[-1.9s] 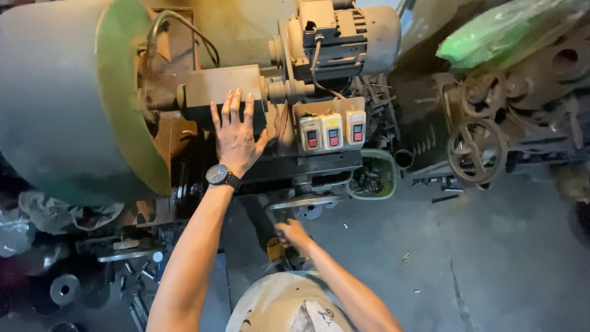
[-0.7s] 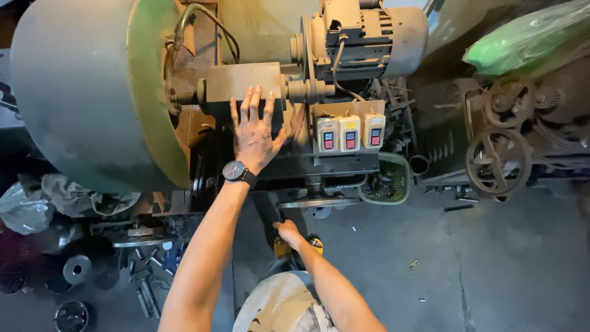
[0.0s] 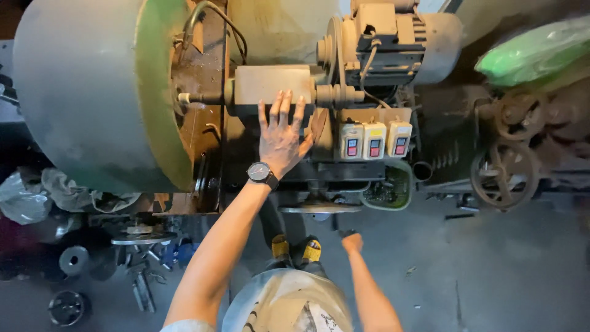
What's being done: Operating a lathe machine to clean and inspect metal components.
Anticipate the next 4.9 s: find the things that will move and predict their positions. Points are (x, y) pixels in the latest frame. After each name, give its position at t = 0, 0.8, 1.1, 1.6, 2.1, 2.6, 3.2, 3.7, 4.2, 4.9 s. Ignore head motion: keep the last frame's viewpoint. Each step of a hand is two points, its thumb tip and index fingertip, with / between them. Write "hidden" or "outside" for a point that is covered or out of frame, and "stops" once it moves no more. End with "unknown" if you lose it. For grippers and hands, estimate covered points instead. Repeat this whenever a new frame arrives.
silver handwheel with crank handle: (321, 208) (352, 214) (352, 214) (352, 214) (315, 219) (314, 209) (310, 207) (289, 202) stops
grinding spindle carriage with motor: (273, 90) (268, 81) (268, 81) (268, 81) (260, 99) (278, 98) (302, 93) (292, 93) stops
gray-green hinged chuck guard: (101, 94) (101, 94) (101, 94) (101, 94) (101, 94) (101, 94) (101, 94) (101, 94) (91, 101) outside
left hand: (309, 135)/(302, 96) (343, 173)/(351, 143) (340, 168)/(347, 140) (315, 149)/(314, 125) (293, 124)/(298, 106) (302, 119)/(311, 102) (329, 120)/(332, 100) (237, 193)/(225, 188) (123, 185)/(88, 179) outside
right hand: (346, 236)/(348, 236) (372, 172)/(382, 147) (368, 175)/(373, 144) (369, 198)/(380, 188) (285, 235)/(290, 228) (346, 228)/(347, 231) (322, 238)/(318, 237) (308, 240)/(307, 234) (183, 228)/(178, 226) (166, 193)/(163, 190)

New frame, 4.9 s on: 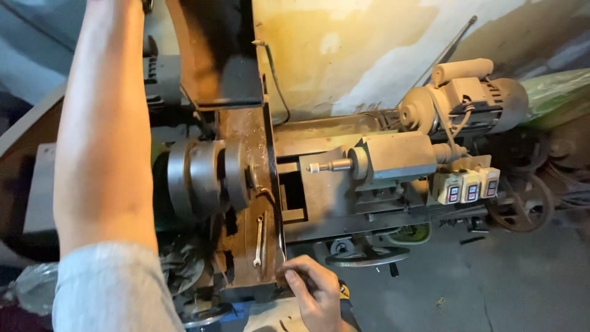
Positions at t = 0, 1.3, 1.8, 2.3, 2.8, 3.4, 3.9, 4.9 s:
gray-green hinged chuck guard: (214, 51) (204, 57) (204, 57) hidden hidden hidden hidden hidden
small needle roller bearing: hidden (77, 182) (237, 310) outside outside outside hidden hidden
left hand: (229, 52)/outside (97, 182)/(55, 151) (235, 320)/(229, 311) outside outside outside outside (121, 316)/(105, 317)
right hand: (290, 273)/(285, 269) (260, 282)/(253, 279) (254, 307)/(250, 297) outside outside outside outside (182, 249)/(187, 244)

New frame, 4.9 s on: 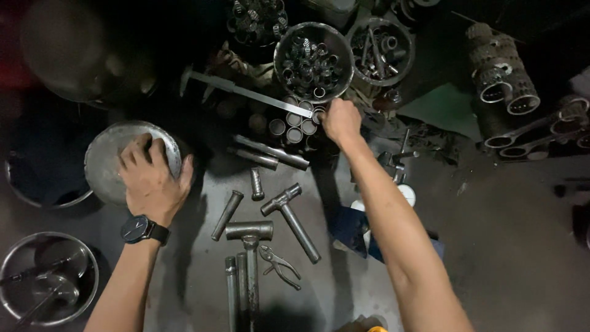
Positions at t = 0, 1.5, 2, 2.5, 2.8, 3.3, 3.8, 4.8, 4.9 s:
small needle roller bearing: hidden hidden hidden hidden hidden hidden hidden (208, 311) outside
left hand: (187, 159)/(158, 141) (187, 151)/(160, 133) (184, 152)/(159, 135) (188, 153)/(165, 133) (189, 155)/(165, 135) (191, 153)/(167, 134) (189, 149)/(164, 131) outside/(207, 316) outside
right hand: (319, 115)/(331, 112) (332, 138)/(335, 134) (317, 156)/(326, 151) (304, 135)/(302, 125) (326, 147)/(335, 144) (329, 162)/(332, 160) (324, 156)/(330, 150) (232, 322)/outside outside

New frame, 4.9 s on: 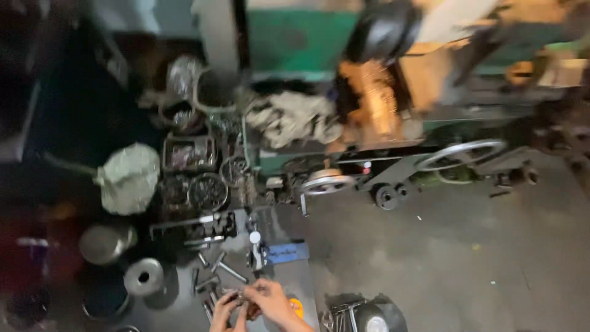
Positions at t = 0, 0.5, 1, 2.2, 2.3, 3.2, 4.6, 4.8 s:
round steel lathe chuck: (383, 32) (383, 32) (383, 32) (383, 32) (383, 32) (383, 32) (351, 43) (351, 46)
small needle roller bearing: (240, 295) (362, 234) (463, 147) (365, 92) (367, 86) (415, 65) (381, 49) (380, 50)
shiny steel cylindrical pin: hidden outside outside (354, 22) (387, 38) (423, 63) (391, 42) (390, 43)
left hand: (244, 304)/(240, 299) (352, 247)/(352, 238) (448, 165)/(438, 137) (366, 102)/(362, 102) (368, 98)/(365, 98) (418, 71)/(413, 56) (346, 12)/(341, 3) (345, 15)/(341, 7)
right hand: (249, 290)/(249, 294) (376, 249)/(368, 242) (476, 170)/(472, 165) (352, 23)/(350, 23) (387, 40)/(381, 42) (411, 84)/(402, 81) (377, 59)/(377, 50) (376, 62)/(378, 51)

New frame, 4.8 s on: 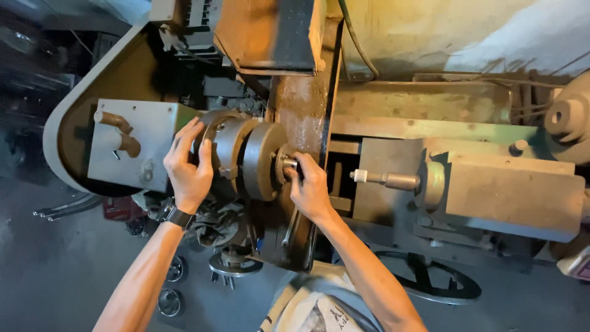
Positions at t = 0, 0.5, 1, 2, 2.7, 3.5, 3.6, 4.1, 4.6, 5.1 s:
round steel lathe chuck: (242, 157) (239, 153) (239, 154) (227, 174) (227, 175) (220, 167) stops
shiny steel cylindrical pin: (291, 163) (292, 164) (292, 164) (292, 164) (292, 164) hidden hidden hidden hidden (333, 132)
bent metal rod: (311, 228) (311, 228) (311, 228) (311, 228) (313, 215) (254, 245) (260, 227) (269, 213) (271, 209) (321, 217)
left hand: (204, 140)/(200, 125) (204, 147)/(195, 125) (206, 148)/(197, 127) (197, 158)/(182, 134) (195, 158)/(181, 135) (309, 157)/(313, 149) (308, 150)/(311, 141) (307, 144)/(308, 138) (309, 144)/(303, 142) (331, 141)/(330, 133)
right hand: (291, 168)/(293, 154) (300, 104)/(266, 118) (304, 107)/(270, 122) (292, 280)/(315, 257) (314, 244)/(323, 245) (273, 271)/(255, 259) (270, 246)/(260, 230) (273, 231)/(269, 218) (267, 229)/(264, 218) (322, 252)/(324, 243)

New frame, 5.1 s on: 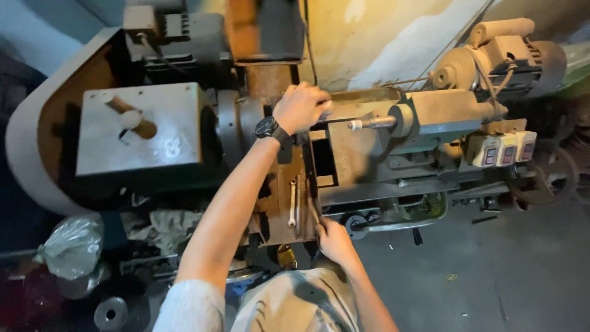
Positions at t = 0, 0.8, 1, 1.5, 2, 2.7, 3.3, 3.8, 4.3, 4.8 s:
round steel lathe chuck: (242, 124) (242, 124) (242, 124) (242, 124) (242, 124) (242, 124) (242, 124) (246, 142) (244, 138) (245, 134)
shiny steel cylindrical pin: (324, 111) (169, 134) stops
gray cleaning rag: (157, 231) (157, 231) (172, 261) outside (379, 300) (437, 293) (429, 225) (345, 158) (321, 123) (326, 141)
left hand: (327, 112)/(324, 110) (171, 206)/(157, 195) (177, 241)/(175, 235) (123, 264)/(183, 242) (332, 229)/(376, 217) (350, 213)/(399, 233) (459, 268)/(468, 246) (251, 99)/(234, 91) (223, 107)/(208, 104) (249, 206)/(239, 195)
right hand: (318, 226)/(317, 219) (286, 245)/(284, 232) (297, 251)/(294, 240) (312, 255)/(316, 192) (429, 324)/(450, 310) (464, 265)/(449, 254) (431, 283)/(470, 234) (324, 169)/(325, 154) (297, 153)/(294, 130) (298, 151)/(290, 136)

